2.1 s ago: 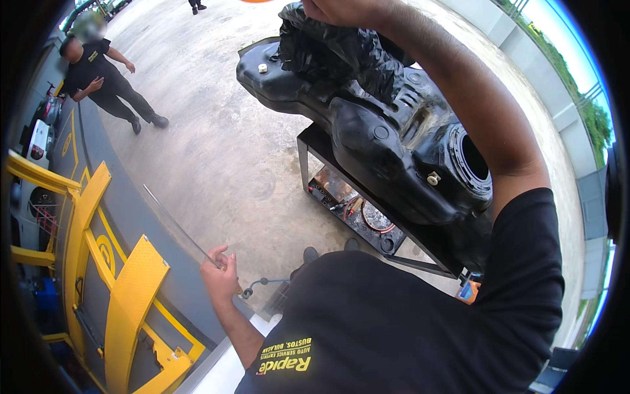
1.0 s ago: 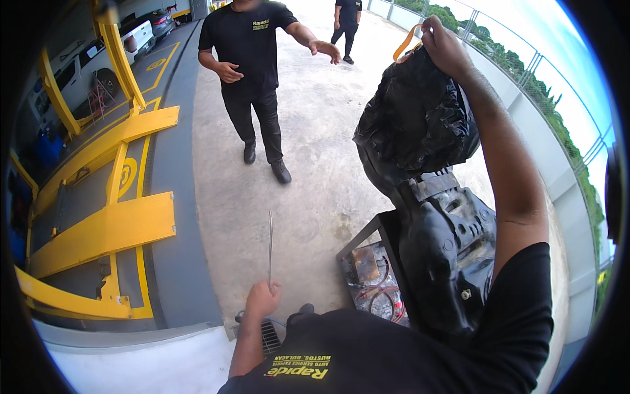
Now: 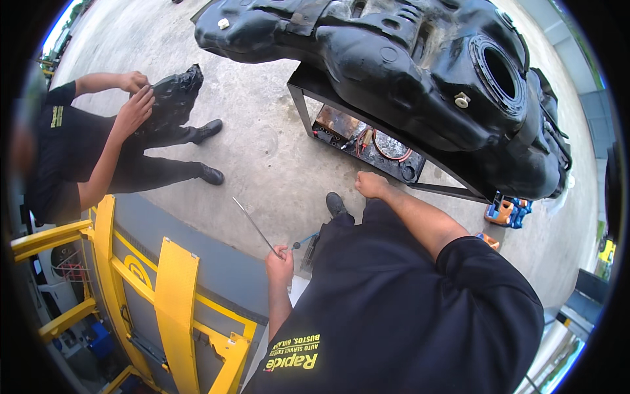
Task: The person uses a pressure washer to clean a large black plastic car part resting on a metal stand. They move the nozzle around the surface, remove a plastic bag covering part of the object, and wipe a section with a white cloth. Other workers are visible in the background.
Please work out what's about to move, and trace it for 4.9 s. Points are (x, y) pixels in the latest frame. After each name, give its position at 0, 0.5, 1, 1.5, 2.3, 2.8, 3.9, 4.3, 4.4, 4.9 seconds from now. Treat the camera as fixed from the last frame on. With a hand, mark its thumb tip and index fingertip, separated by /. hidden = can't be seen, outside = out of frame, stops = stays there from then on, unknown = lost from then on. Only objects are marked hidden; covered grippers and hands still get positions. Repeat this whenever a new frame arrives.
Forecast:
spray gun with long metal nozzle: (276, 252) (285, 247) (343, 257) (375, 236) (420, 281) (415, 283) (404, 256) (409, 262) (410, 264) (408, 271)
white plastic bag: hidden (562, 194) (562, 194) (566, 179) (560, 173) (558, 177) (557, 185) (582, 201) (577, 203) (505, 210)
left hand: (289, 250)/(286, 243) (300, 249)/(296, 245) (356, 252)/(351, 249) (383, 239)/(378, 241) (430, 273)/(422, 273) (423, 274)/(415, 277) (414, 250)/(405, 252) (420, 260)/(413, 262) (421, 259)/(413, 261) (419, 265)/(411, 267)
right hand: (356, 179)/(360, 176) (383, 197)/(384, 192) (474, 231)/(472, 225) (566, 186)/(574, 184) (567, 172)/(565, 171) (570, 176)/(568, 169) (574, 176)/(569, 172) (601, 205)/(598, 207) (600, 206)/(596, 207) (519, 197)/(512, 194)

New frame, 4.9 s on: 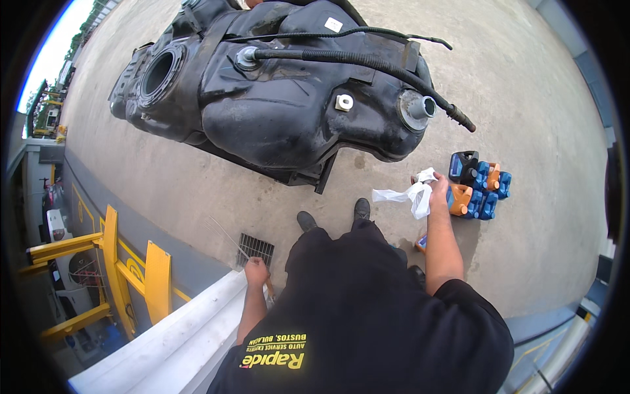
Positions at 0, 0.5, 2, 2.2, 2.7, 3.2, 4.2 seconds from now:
spray gun with long metal nozzle: (249, 259) (249, 274) (202, 209) (201, 211) (203, 199) (201, 212) (204, 210)
white plastic bag: (415, 194) (340, 218) hidden hidden hidden hidden hidden
left hand: (262, 255)/(261, 258) (258, 276)/(258, 274) (209, 206)/(211, 207) (207, 207)/(209, 209) (209, 203)/(209, 201) (207, 201)/(204, 196) (204, 192)/(204, 194)
right hand: (434, 172)/(424, 170) (321, 210)/(318, 216) (359, 198)/(359, 196) (356, 215)/(357, 218) (325, 221)/(330, 226) (312, 226)/(318, 226) (320, 227)/(323, 229)

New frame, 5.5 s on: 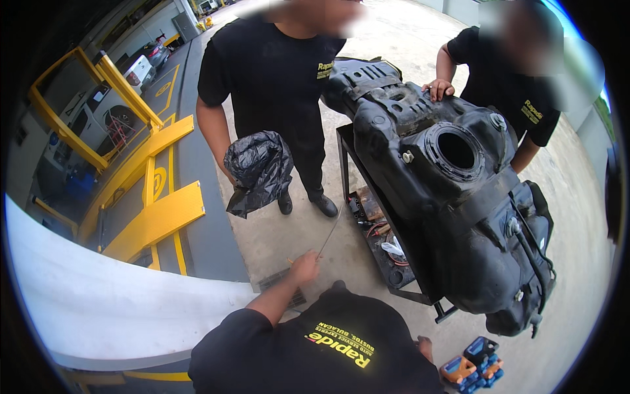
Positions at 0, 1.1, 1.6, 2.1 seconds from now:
spray gun with long metal nozzle: (318, 256) (440, 328) (432, 304) (436, 303)
left hand: (320, 261)/(321, 257) (439, 337)/(450, 341) (434, 313)/(434, 308) (434, 313)/(439, 298)
right hand: (420, 336)/(419, 336) (435, 347)/(436, 341) (446, 361)/(447, 356) (467, 349)/(466, 350)

